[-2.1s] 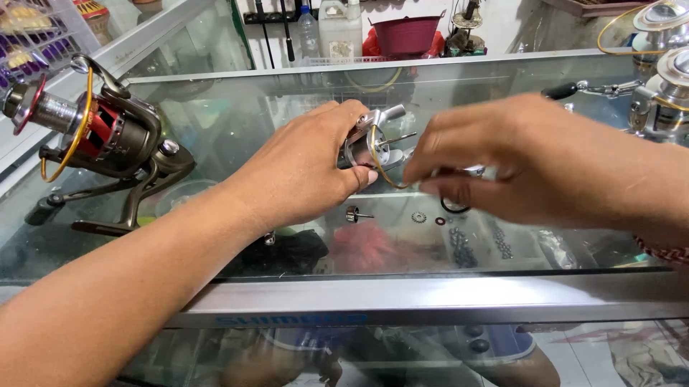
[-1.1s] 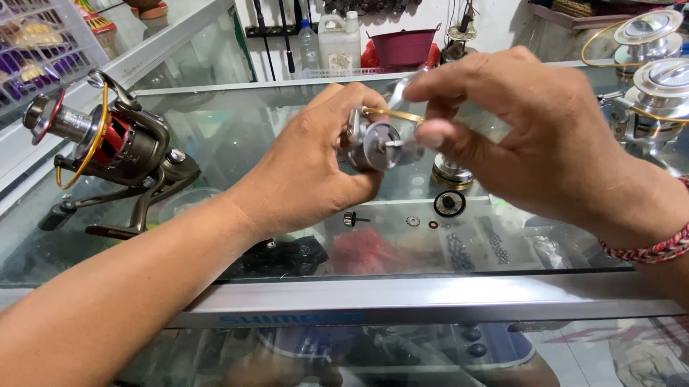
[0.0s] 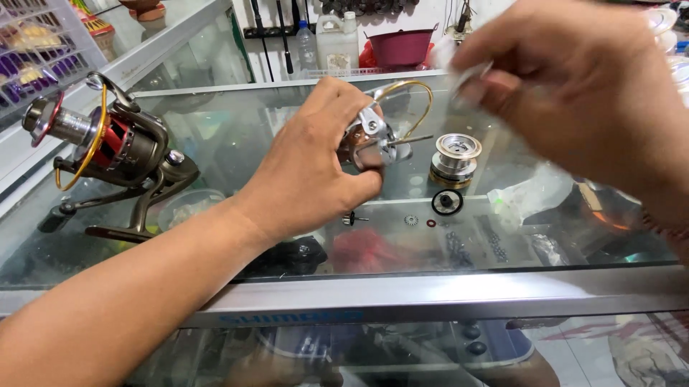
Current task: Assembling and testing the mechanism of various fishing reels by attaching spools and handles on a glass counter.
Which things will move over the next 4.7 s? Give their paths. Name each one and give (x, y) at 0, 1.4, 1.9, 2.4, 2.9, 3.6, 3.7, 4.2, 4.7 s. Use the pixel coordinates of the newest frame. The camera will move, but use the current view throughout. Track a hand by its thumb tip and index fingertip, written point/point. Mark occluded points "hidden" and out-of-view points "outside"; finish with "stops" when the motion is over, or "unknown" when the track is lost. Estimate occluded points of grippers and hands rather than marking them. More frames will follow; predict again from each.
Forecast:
silver reel body with gold bail: (368, 140) (379, 141) (374, 135) (363, 132) (363, 120) (369, 116) (371, 116) (358, 106) (365, 115)
small white tissue wad: (458, 73) (426, 142) (440, 130) (451, 79) (467, 65) (466, 70) (470, 66) (480, 46) (390, 157)
left hand: (365, 164)/(377, 136) (366, 170)/(379, 129) (366, 162)/(364, 131) (373, 158)/(344, 145) (383, 151)/(341, 138) (384, 149)/(370, 64) (384, 153)/(369, 59) (374, 124)/(352, 69) (381, 114)/(347, 88)
right hand: (454, 86)/(460, 69) (413, 147)/(418, 133) (421, 139)/(421, 119) (444, 107)/(426, 71) (457, 73)/(452, 65) (458, 81)/(430, 77) (467, 70)/(436, 68) (480, 55)/(463, 25) (408, 138)/(391, 140)

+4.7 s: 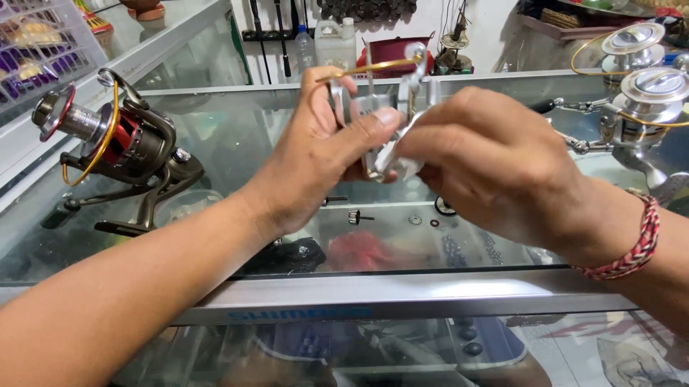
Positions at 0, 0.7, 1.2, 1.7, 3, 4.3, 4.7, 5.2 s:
silver reel body with gold bail: (377, 118) (363, 109) (377, 125) (379, 130) (382, 142) (372, 142) (358, 134) (367, 148)
small white tissue wad: (401, 159) (495, 96) (520, 164) stops
left hand: (394, 117)/(358, 92) (373, 111)/(345, 68) (375, 143)/(386, 70) (352, 134)/(391, 71) (387, 161)/(395, 128) (368, 157)/(374, 138) (371, 151)/(358, 113) (370, 172)/(381, 99)
right hand: (418, 142)/(403, 143) (520, 105)/(502, 96) (501, 121)/(453, 92) (466, 174)/(452, 177) (448, 166)/(425, 167) (418, 221)/(409, 217) (418, 219)/(415, 221) (417, 217)/(417, 217)

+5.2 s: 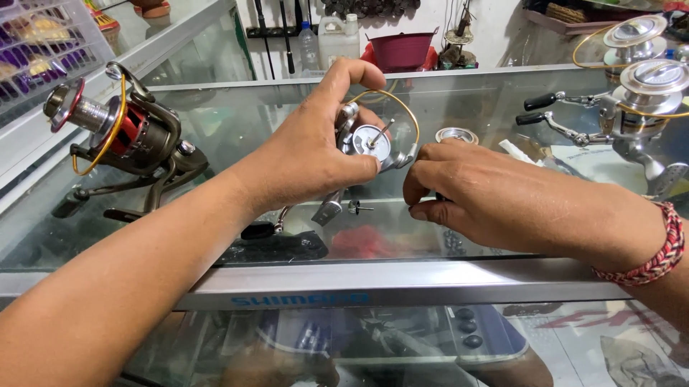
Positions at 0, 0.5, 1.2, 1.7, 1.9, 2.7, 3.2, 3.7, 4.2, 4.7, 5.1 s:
silver reel body with gold bail: (367, 143) (367, 159) (378, 158) stops
left hand: (370, 167)/(381, 94) (370, 178)/(395, 120) (394, 232)/(415, 231) (401, 228)/(423, 224) (408, 217)/(425, 227) (403, 248)/(424, 224) (398, 244)/(424, 223) (393, 250)/(419, 218) (408, 211)/(429, 215) (402, 227)/(422, 221) (397, 244)/(419, 220)
right hand: (417, 212)/(417, 213) (417, 211)/(418, 217) (452, 107)/(455, 108) (446, 130)/(451, 128) (447, 133)/(451, 129) (449, 147)/(466, 148) (450, 150)/(459, 149) (449, 151)/(460, 152) (449, 150)/(457, 152) (452, 150)/(463, 152) (454, 150)/(464, 153)

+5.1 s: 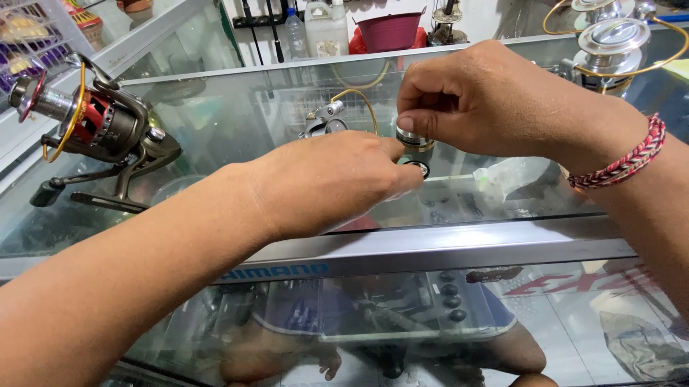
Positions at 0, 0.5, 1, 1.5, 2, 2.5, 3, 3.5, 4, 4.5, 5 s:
small toothed metal washer: hidden hidden hidden (373, 190) (372, 197) (374, 202) (374, 201) (363, 197) (373, 209) (372, 166) (371, 131)
left hand: (362, 217)/(380, 192) (361, 221)/(371, 195) (336, 197)/(363, 201) (361, 195)/(367, 192) (367, 199)/(362, 198) (369, 206)/(371, 202) (363, 205)/(375, 206) (350, 199)/(330, 192) (362, 208)/(339, 199) (299, 148)/(290, 118) (340, 168)/(342, 130)
right hand: (409, 121)/(420, 124) (410, 124)/(418, 126) (404, 134)/(415, 135) (393, 212)/(390, 185) (386, 198)/(383, 190) (384, 195)/(383, 197) (395, 195)/(394, 210) (390, 196)/(392, 191) (377, 213)/(371, 197) (394, 190)/(393, 164) (373, 137)/(365, 120)

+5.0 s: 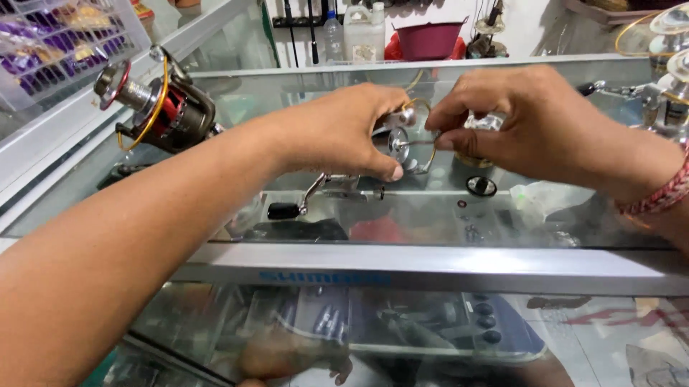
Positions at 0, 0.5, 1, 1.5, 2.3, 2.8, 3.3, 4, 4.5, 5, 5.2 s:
small toothed metal washer: (437, 140) (433, 141) (431, 132) (430, 133) (436, 130) (435, 132) (419, 140) (415, 134) (415, 134) (416, 139) (417, 140)
small red washer: (461, 203) (461, 203) (461, 203) (461, 203) (461, 203) (461, 203) (461, 203) (459, 203) (450, 171) (441, 133) (439, 133)
left hand: (400, 175)/(404, 136) (384, 168)/(394, 150) (387, 162)/(398, 140) (390, 163)/(399, 140) (393, 164)/(400, 141) (392, 163)/(396, 142) (398, 168)/(399, 146) stops
right hand: (438, 147)/(431, 128) (431, 150)/(428, 137) (430, 143)/(427, 132) (439, 138)/(430, 126) (436, 135)/(434, 125) (443, 133)/(428, 125) (428, 146)/(414, 133) (468, 207)/(459, 209) (453, 164)/(447, 161) (442, 133)/(447, 133) (445, 131)/(436, 127)

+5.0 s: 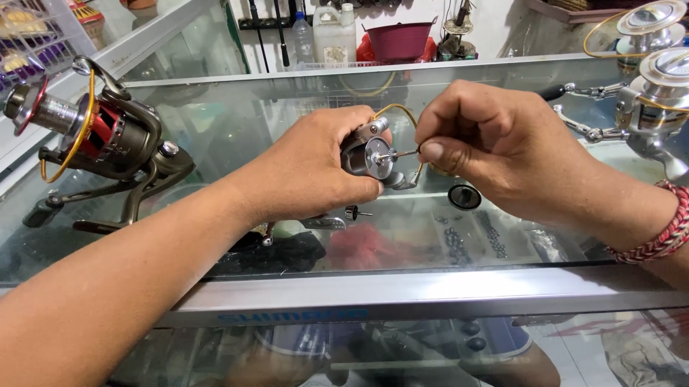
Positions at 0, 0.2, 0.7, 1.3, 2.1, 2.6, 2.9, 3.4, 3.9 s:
silver reel body with gold bail: (369, 156) (370, 156) (368, 158) (369, 160) (371, 158) (368, 151) (367, 147) (364, 143) (377, 138)
silver and gold spool: (464, 147) (464, 147) (464, 147) (464, 147) (464, 147) (464, 147) (464, 147) (454, 143) (444, 72)
small red washer: (419, 149) (417, 149) (416, 151) (405, 161) (397, 157) (392, 147) (392, 143) (389, 138) (398, 116)
left hand: (372, 187)/(377, 161) (371, 187)/(379, 161) (371, 189)/(373, 164) (370, 192)/(372, 166) (376, 188)/(372, 164) (377, 182)/(381, 155) (381, 177)/(380, 155) (377, 175)/(379, 143) (400, 167)/(393, 126)
right hand: (421, 149)/(425, 149) (423, 147)/(413, 143) (424, 151)/(414, 145) (423, 160)/(408, 157) (418, 156)/(406, 159) (435, 126)/(424, 112) (457, 129)/(449, 124) (433, 162)/(423, 128) (470, 53)/(432, 34)

